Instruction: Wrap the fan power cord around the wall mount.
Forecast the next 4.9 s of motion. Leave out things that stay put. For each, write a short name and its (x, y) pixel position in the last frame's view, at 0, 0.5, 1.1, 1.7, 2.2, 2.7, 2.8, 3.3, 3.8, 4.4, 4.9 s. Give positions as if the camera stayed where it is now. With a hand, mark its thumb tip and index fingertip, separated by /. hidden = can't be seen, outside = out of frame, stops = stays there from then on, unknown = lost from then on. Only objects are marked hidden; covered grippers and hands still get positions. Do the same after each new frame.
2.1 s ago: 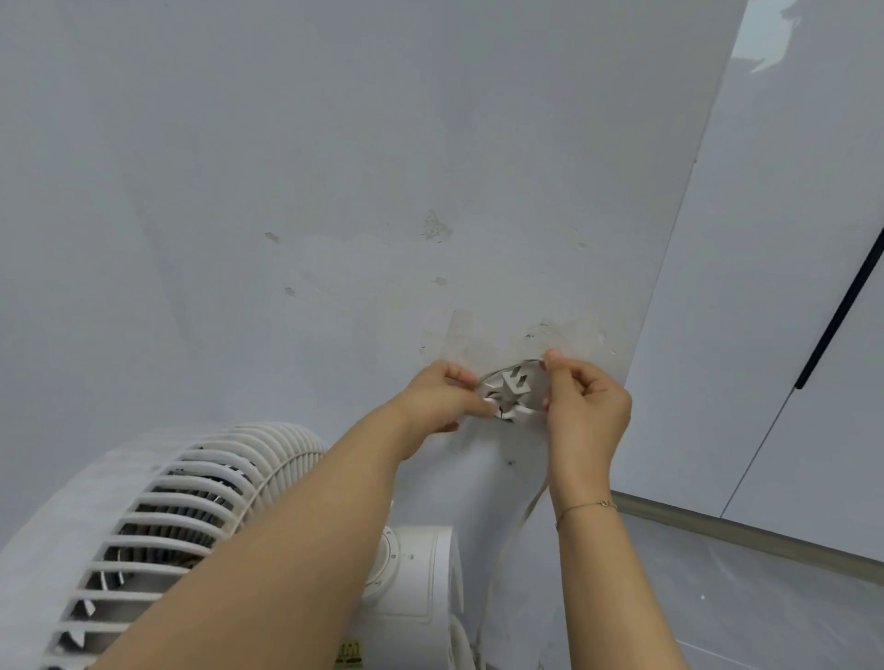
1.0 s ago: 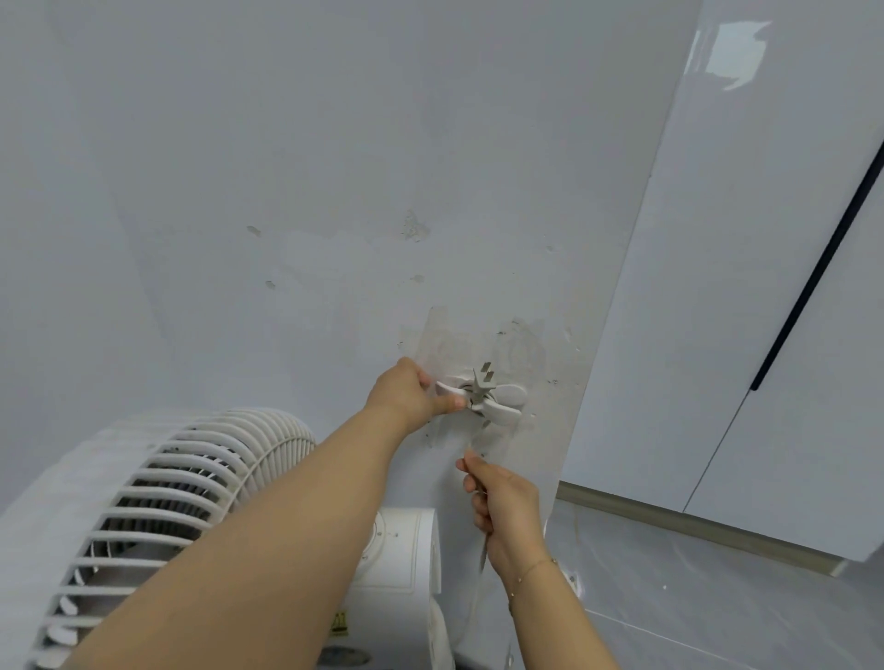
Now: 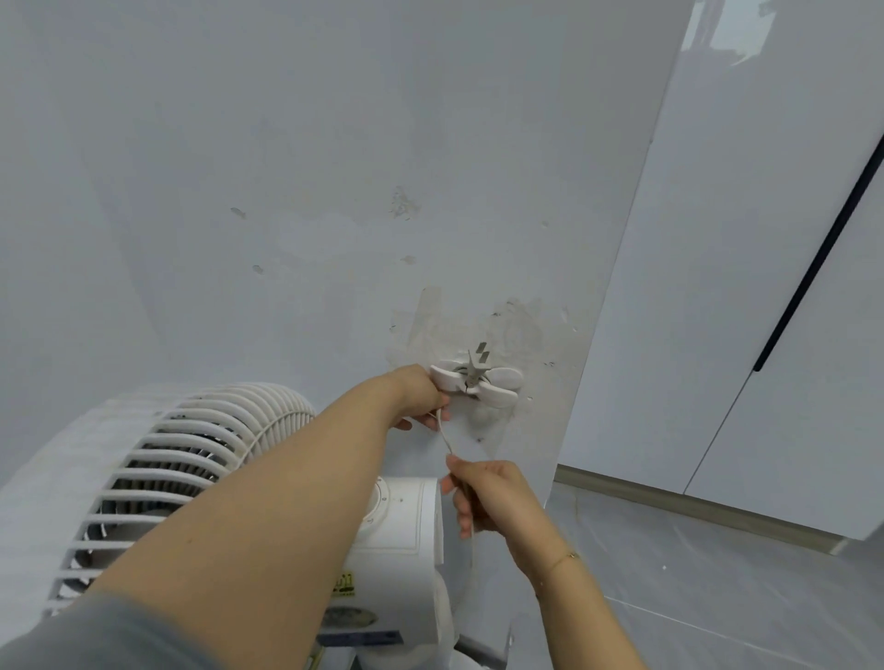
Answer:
white fan power cord with plug: (446, 439) (452, 400) (447, 363) (471, 368) (503, 351) (491, 350) (487, 351) (498, 346) (506, 353) (504, 350) (512, 351)
left hand: (444, 393)/(451, 409) (437, 397)/(434, 390) (441, 371)/(441, 371) (438, 370)/(435, 369) (453, 362)/(448, 361) (469, 357)/(459, 356) (467, 357)/(455, 352) (476, 358)/(460, 353) (477, 359)/(469, 359) (480, 349)/(471, 351) (495, 376)/(489, 355)
right hand: (446, 458)/(436, 494) (471, 409)/(452, 422) (458, 363)/(441, 377) (490, 394)/(484, 419) (537, 373)/(513, 388) (511, 371)/(499, 370) (507, 371)/(492, 366) (528, 363)/(510, 365) (539, 380)/(527, 378) (530, 367)/(521, 378) (541, 368)/(530, 378)

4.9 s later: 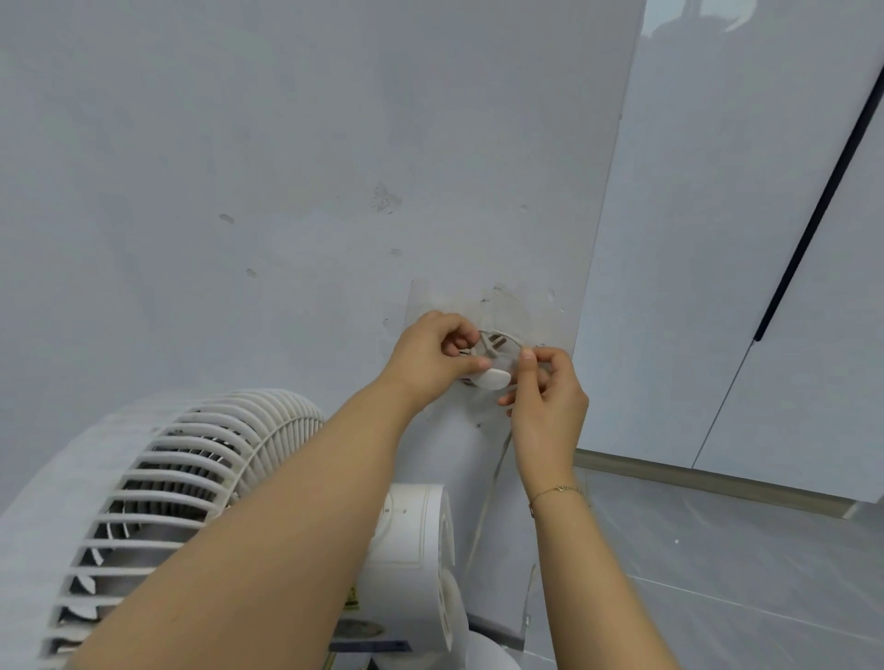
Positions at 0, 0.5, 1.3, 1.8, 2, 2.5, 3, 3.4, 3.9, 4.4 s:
white fan power cord with plug: (503, 336) (504, 340) (470, 417) (476, 414) (460, 418) (440, 433) (452, 383) (441, 343) (449, 332) (461, 320)
left hand: (488, 361)/(481, 341) (462, 350)/(456, 343) (447, 396)/(416, 364) (455, 402)/(450, 404) (464, 405)/(461, 403) (454, 404)/(452, 411) (428, 385)/(431, 384) (426, 384)/(429, 356) (423, 371)/(426, 350) (432, 336)/(426, 345)
right hand: (532, 350)/(522, 361) (539, 354)/(528, 363) (469, 447)/(452, 445) (468, 431)/(457, 457) (453, 436)/(438, 456) (445, 452)/(437, 477) (473, 390)/(463, 406) (458, 336)/(448, 357) (465, 336)/(445, 337) (488, 308)/(490, 324)

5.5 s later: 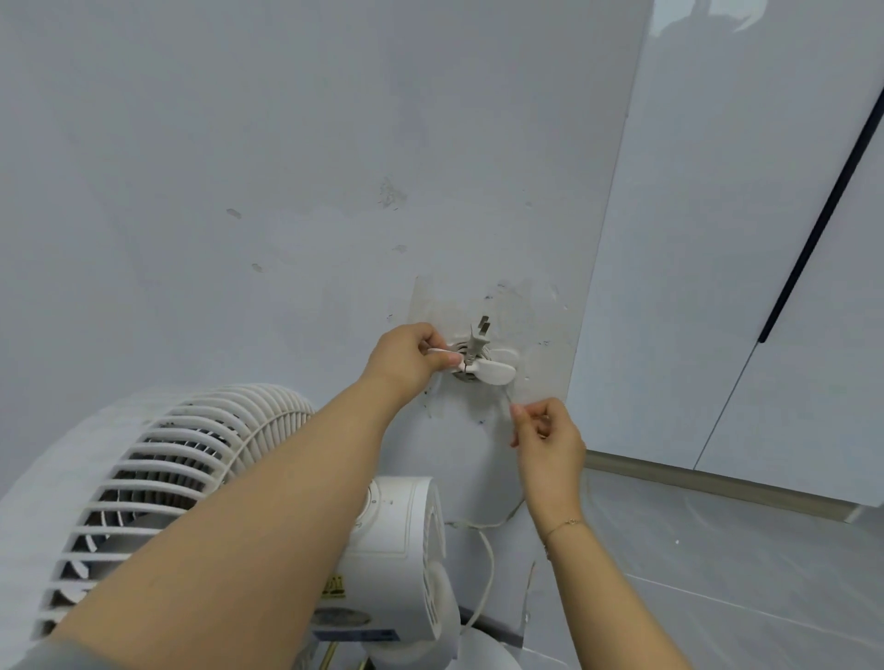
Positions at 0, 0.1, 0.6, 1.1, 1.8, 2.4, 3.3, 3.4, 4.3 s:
white fan power cord with plug: (507, 394) (494, 402) (456, 408) (453, 393) (459, 409) (448, 352) (451, 314) (458, 309) (514, 397)
left hand: (458, 357)/(447, 357) (457, 356)/(448, 357) (460, 378)/(434, 353) (449, 397)/(450, 407) (433, 395)/(439, 387) (413, 375)/(423, 369) (437, 354)/(438, 354) (433, 363)/(436, 353) (461, 363)/(449, 355)
right hand: (516, 406)/(517, 424) (499, 424)/(491, 428) (448, 426)/(437, 433) (437, 422)/(425, 426) (478, 423)/(505, 458) (470, 353)/(456, 369) (474, 307)/(457, 334) (485, 304)/(464, 326) (526, 413)/(510, 416)

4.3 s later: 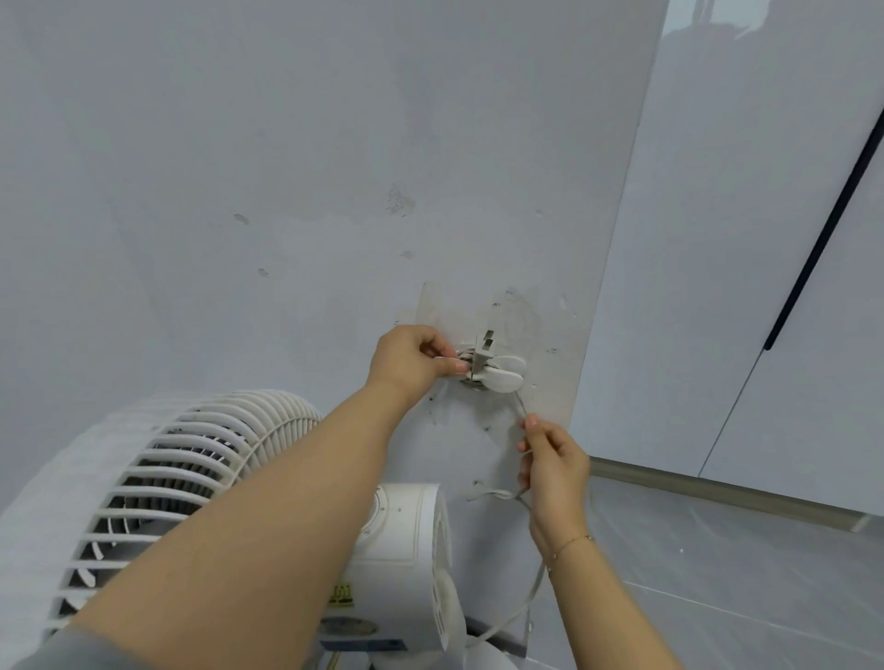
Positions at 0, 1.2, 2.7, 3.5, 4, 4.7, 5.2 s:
white fan power cord with plug: (521, 405) (454, 438) (494, 462) (481, 433) (472, 399) (438, 344) (448, 339)
left hand: (467, 370)/(456, 362) (448, 391)/(453, 404) (445, 385)/(449, 396) (444, 388)/(452, 396) (442, 399)/(446, 386) (431, 390)/(442, 366) (417, 365)/(439, 361)
right hand: (533, 421)/(517, 424) (443, 471)/(457, 484) (543, 494)/(517, 488) (498, 464)/(492, 459) (485, 402)/(498, 430) (454, 333)/(447, 357) (470, 333)/(465, 348)

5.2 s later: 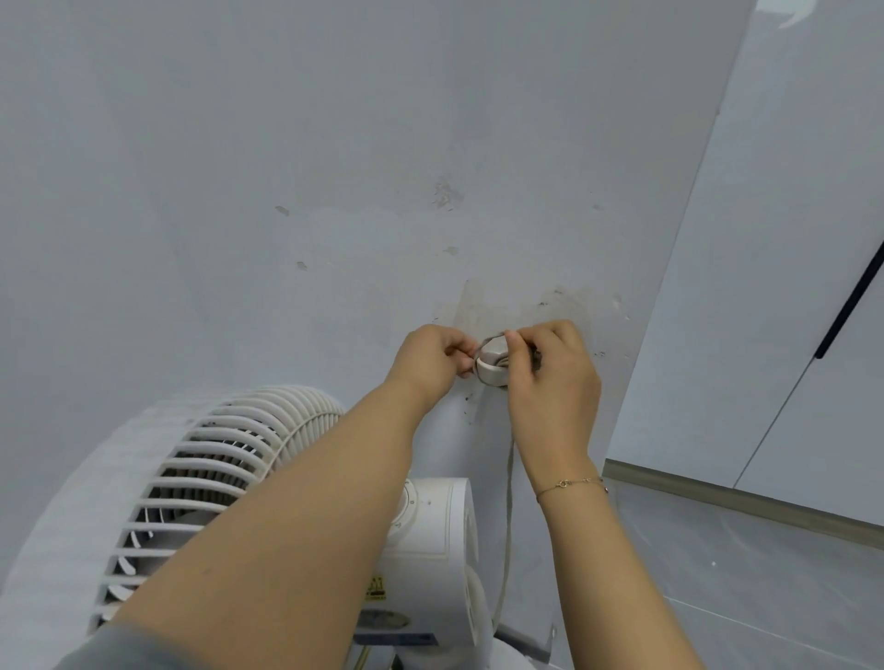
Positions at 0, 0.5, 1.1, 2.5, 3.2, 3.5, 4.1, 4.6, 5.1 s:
white fan power cord with plug: (490, 338) (505, 344) (515, 353) (549, 414) (580, 428) (526, 433) (522, 443) (503, 461) (486, 437)
left hand: (456, 363)/(478, 360) (461, 358)/(479, 359) (485, 356)/(482, 359) (505, 358)/(489, 364) (515, 406)/(495, 422) (527, 416)/(520, 418) (524, 413)/(525, 422) (516, 400)/(521, 417) (497, 386)/(482, 403)
right hand: (515, 333)/(509, 348) (532, 331)/(527, 345) (549, 338)/(538, 355) (554, 437)/(527, 466) (589, 454)/(585, 461) (524, 467)/(528, 486) (537, 460)/(523, 481) (516, 482)/(516, 485) (519, 433)/(509, 453)

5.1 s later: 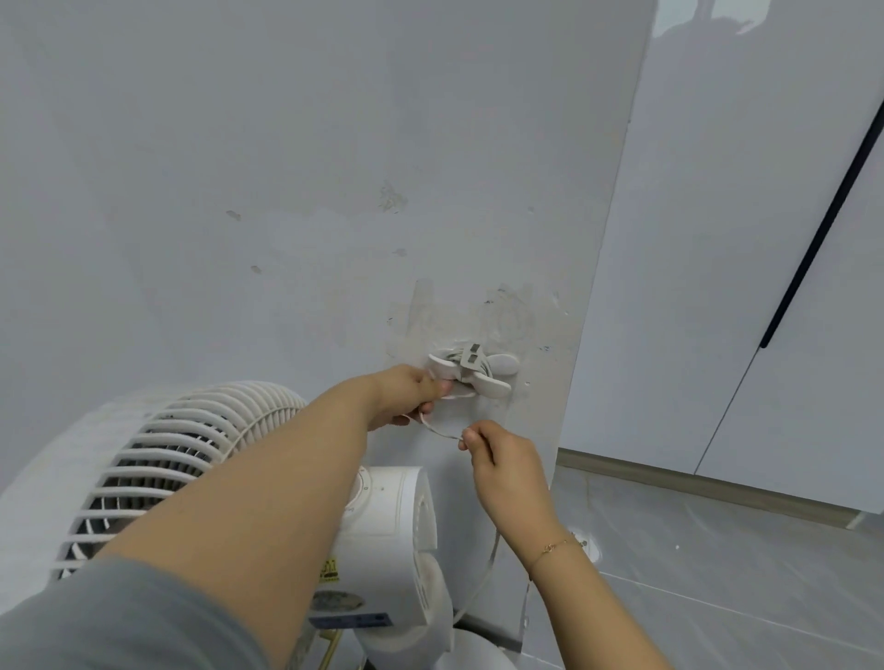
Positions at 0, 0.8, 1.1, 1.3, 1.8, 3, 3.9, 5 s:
white fan power cord with plug: (441, 432) (445, 422) (442, 411) (443, 407) (439, 408) (425, 407) (457, 382) (428, 399)
left hand: (452, 384)/(436, 400) (427, 386)/(431, 384) (429, 380)/(429, 378) (429, 377)/(428, 375) (434, 367)/(430, 363) (429, 383)/(435, 378) (438, 381)/(430, 374) (423, 361)/(422, 362)
right hand: (472, 428)/(462, 448) (456, 442)/(465, 472) (454, 431)/(458, 455) (457, 430)/(462, 447) (453, 429)/(463, 413) (463, 443)/(445, 395) (456, 472)/(433, 392) (446, 431)/(443, 418)

